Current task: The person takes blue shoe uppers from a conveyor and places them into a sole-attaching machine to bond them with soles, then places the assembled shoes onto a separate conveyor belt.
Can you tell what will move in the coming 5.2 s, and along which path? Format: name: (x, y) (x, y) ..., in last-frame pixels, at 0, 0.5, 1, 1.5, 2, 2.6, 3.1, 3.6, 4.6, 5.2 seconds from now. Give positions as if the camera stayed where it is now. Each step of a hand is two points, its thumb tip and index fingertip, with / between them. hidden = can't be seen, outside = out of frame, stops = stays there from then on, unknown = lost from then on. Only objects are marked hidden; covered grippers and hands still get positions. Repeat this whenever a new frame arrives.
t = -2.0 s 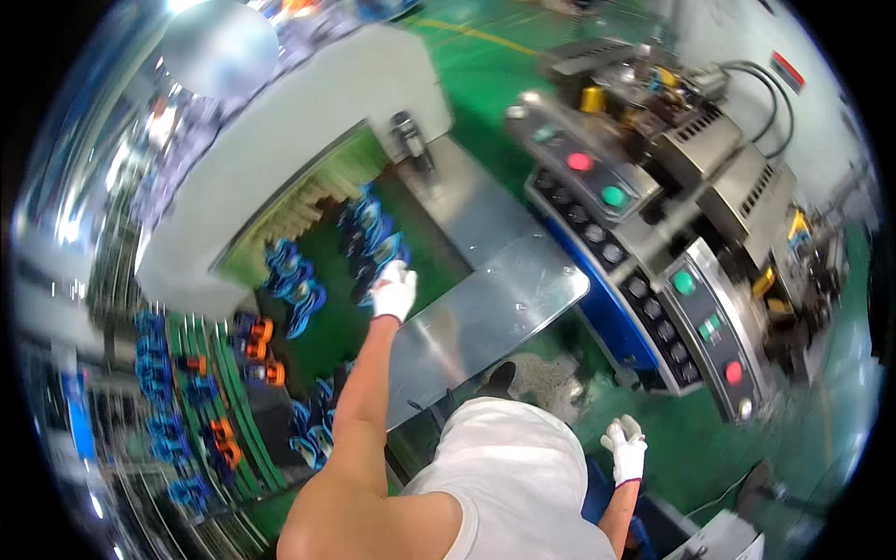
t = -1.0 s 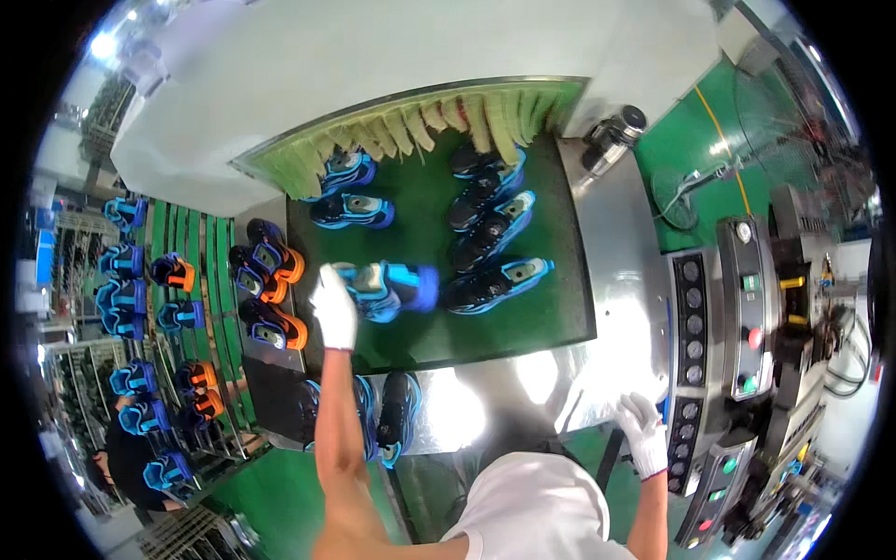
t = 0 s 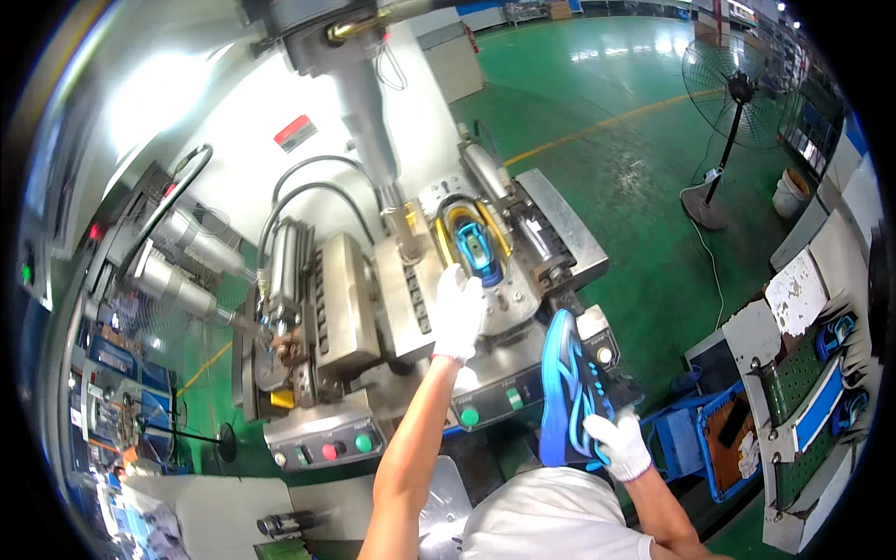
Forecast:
black and blue sneaker: (574, 392) (596, 345) (491, 228) (467, 251) (450, 223) stops
black and blue sneaker: (475, 248) (469, 248) (440, 468) (420, 515) (428, 517) stops
black and blue sneaker: outside outside outside outside outside outside (357, 498) (375, 394) (414, 389) (409, 370)
black and blue sneaker: (274, 329) (274, 329) (274, 329) (274, 329) (274, 329) (274, 329) (274, 329) (274, 329) (300, 325) (273, 335)
left hand: (478, 281)/(458, 265) (464, 245)/(455, 250) (421, 506)/(404, 484) (453, 512)/(442, 523) outside outside (344, 486)/(317, 470) (297, 414)/(281, 400) (314, 347)/(303, 325) (278, 349)/(257, 337)
right hand: (590, 422)/(596, 417) (615, 398)/(618, 392) (486, 239)/(496, 232) (471, 272)/(473, 240) (484, 436)/(458, 407) outside/(399, 537) (374, 514)/(363, 490) (401, 405)/(381, 393) (427, 415)/(423, 384) (420, 387)/(420, 368)

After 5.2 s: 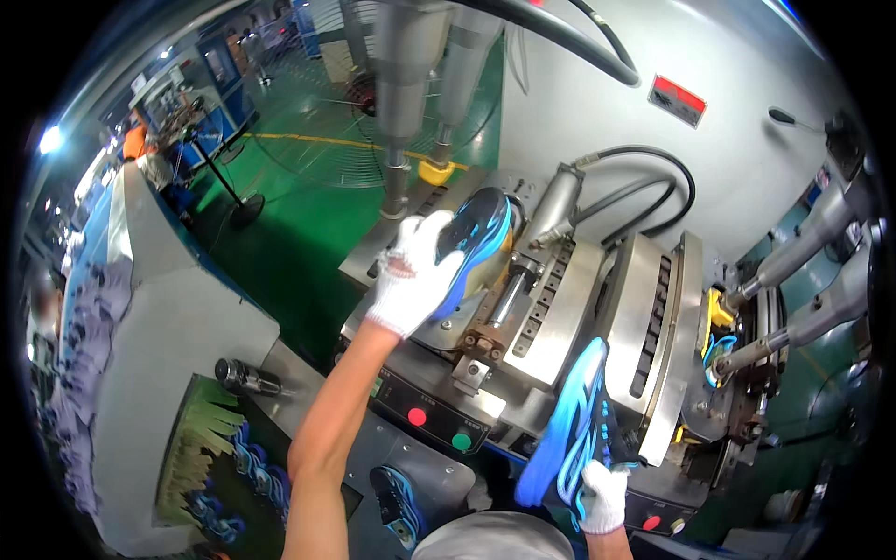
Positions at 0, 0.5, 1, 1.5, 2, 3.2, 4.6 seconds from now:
black and blue sneaker: (577, 431) (512, 257) (511, 239) (470, 235) stops
black and blue sneaker: (469, 245) (327, 476) (344, 504) (341, 516) (346, 514) hidden hidden
black and blue sneaker: (226, 522) (226, 522) (226, 522) (226, 522) (226, 522) hidden (242, 545)
left hand: (454, 261)/(443, 223) (341, 499)/(318, 481) (385, 515)/(344, 505) (384, 525)/(359, 515) (375, 526)/(355, 510) outside (224, 543)/(232, 542)
right hand: (584, 466)/(587, 439) (488, 243)/(493, 241) (493, 216)/(496, 221) (453, 456)/(458, 414) (411, 517)/(429, 507) unknown

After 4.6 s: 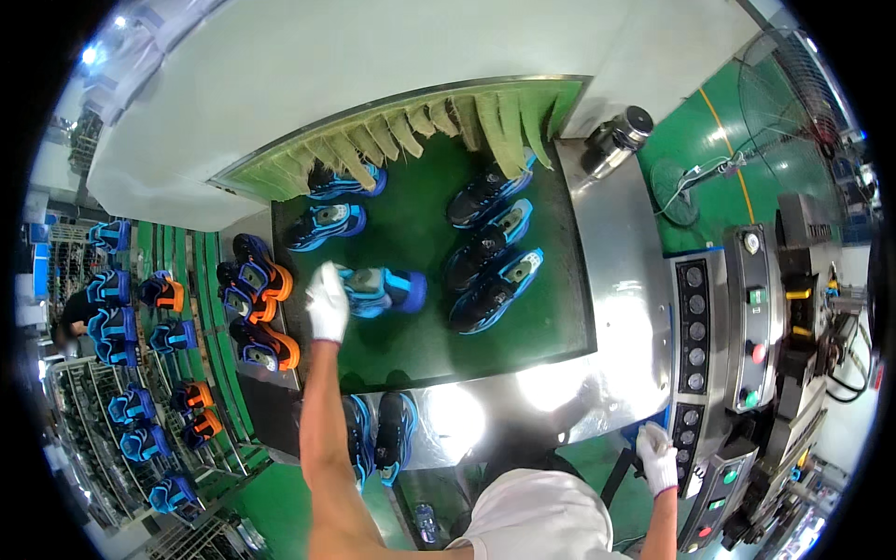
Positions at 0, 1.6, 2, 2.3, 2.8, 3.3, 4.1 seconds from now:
black and blue sneaker: hidden (778, 473) (729, 462) (620, 388) stops
black and blue sneaker: (372, 291) (709, 538) (769, 457) (764, 447) (777, 467) stops
black and blue sneaker: (497, 291) (497, 291) (497, 291) (497, 291) (497, 291) (510, 303) (752, 444)
left hand: (331, 267)/(338, 271) (773, 464)/(779, 451) (706, 463)/(725, 426) (601, 395)/(592, 357) (620, 394)/(600, 357) (507, 307)/(492, 295) (812, 396)/(838, 376)
right hand: (641, 441)/(648, 428) (697, 541)/(695, 540) (771, 451)/(766, 456) (770, 434)/(765, 440) (692, 449)/(725, 436) (635, 483)/(659, 468) (744, 470)/(738, 450)

